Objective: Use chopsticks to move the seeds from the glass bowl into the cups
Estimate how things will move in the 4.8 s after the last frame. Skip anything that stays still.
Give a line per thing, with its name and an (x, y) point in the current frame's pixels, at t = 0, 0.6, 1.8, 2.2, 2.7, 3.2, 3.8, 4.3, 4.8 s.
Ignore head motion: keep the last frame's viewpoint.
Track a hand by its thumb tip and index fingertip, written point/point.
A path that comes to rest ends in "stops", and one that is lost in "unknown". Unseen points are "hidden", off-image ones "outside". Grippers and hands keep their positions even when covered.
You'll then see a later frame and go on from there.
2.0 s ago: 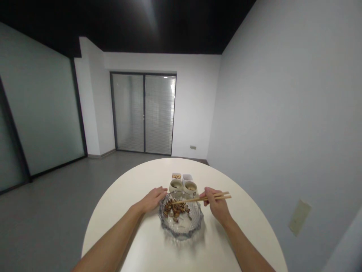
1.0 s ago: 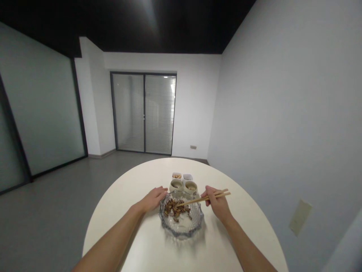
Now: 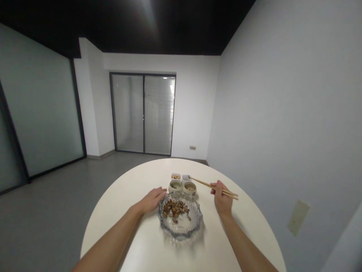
pair of wooden chopsticks: (214, 187) (213, 191) (197, 202) (201, 199) (216, 189) (215, 188) (214, 190) (209, 186) (203, 175)
right hand: (218, 180)/(210, 185) (222, 181)/(211, 189) (197, 194)/(193, 205) (204, 188)/(197, 199) (223, 182)/(211, 187) (219, 181)/(210, 185) (219, 181)/(210, 188) (211, 175)/(208, 185) (203, 163)/(203, 175)

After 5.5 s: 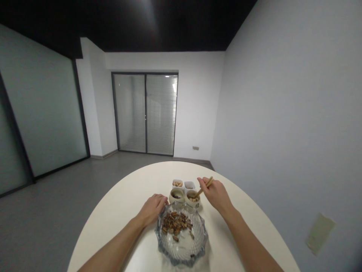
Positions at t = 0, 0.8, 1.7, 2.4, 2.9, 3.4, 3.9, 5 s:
pair of wooden chopsticks: (203, 188) (204, 194) (213, 192) (201, 217) (202, 218) (205, 215) (208, 214) (207, 210)
right hand: (199, 177)/(203, 190) (197, 189)/(202, 200) (215, 181)/(208, 190) (197, 208)/(201, 223) (200, 208)/(201, 221) (204, 204)/(204, 217) (207, 203)/(204, 216) (210, 199)/(205, 209)

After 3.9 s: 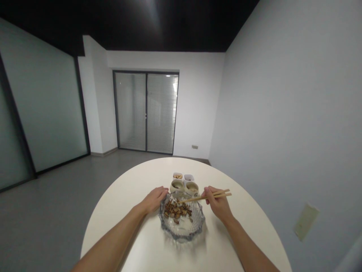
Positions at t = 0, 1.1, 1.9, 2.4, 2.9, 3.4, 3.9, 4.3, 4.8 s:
pair of wooden chopsticks: (205, 197) (205, 194) (215, 187) (219, 193) (212, 199) (206, 199) (206, 201) (202, 205) (209, 197)
right hand: (205, 187)/(202, 200) (208, 184)/(203, 195) (216, 180)/(210, 186) (225, 182)/(215, 192) (214, 187)/(209, 201) (208, 188)/(202, 200) (204, 190)/(203, 204) (198, 197)/(205, 211) (211, 188)/(204, 199)

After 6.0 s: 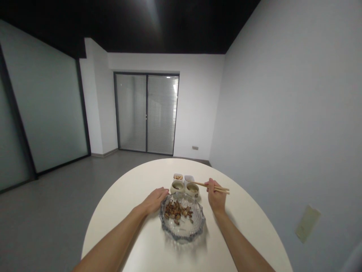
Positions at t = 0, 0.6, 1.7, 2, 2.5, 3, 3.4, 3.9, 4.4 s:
pair of wooden chopsticks: (210, 186) (203, 197) (197, 198) (197, 198) (215, 191) (216, 188) (211, 190) (217, 187) (204, 202)
right hand: (210, 179)/(204, 185) (205, 187)/(199, 199) (200, 187)/(195, 198) (200, 187)/(194, 198) (217, 183)/(209, 189) (217, 182)/(211, 187) (209, 183)/(205, 189) (217, 180)/(210, 185) (210, 185)/(204, 201)

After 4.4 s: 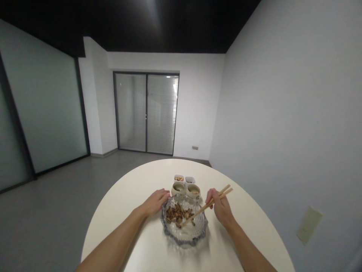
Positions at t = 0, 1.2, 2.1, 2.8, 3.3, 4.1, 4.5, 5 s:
pair of wooden chopsticks: (207, 206) (204, 209) (214, 194) (218, 187) (216, 188) (208, 199) (208, 201) (218, 190)
right hand: (212, 189)/(206, 204) (204, 197)/(201, 213) (217, 184)/(209, 194) (220, 181)/(213, 186) (217, 181)/(212, 186) (208, 188)/(204, 200) (207, 188)/(203, 201) (224, 182)/(215, 189)

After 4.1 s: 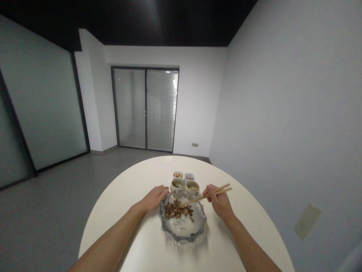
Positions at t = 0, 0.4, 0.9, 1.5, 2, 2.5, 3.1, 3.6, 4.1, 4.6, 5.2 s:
pair of wooden chopsticks: (207, 196) (207, 197) (217, 187) (215, 185) (219, 186) (207, 196) (205, 196) (212, 192) (218, 187) (215, 186) (211, 195)
right hand: (207, 184)/(202, 197) (206, 185)/(202, 198) (223, 178)/(214, 186) (217, 178)/(210, 183) (222, 179)/(214, 185) (208, 185)/(203, 197) (205, 186)/(200, 198) (216, 182)/(208, 191) (219, 181)/(212, 185) (215, 179)/(209, 183) (215, 185)/(206, 195)

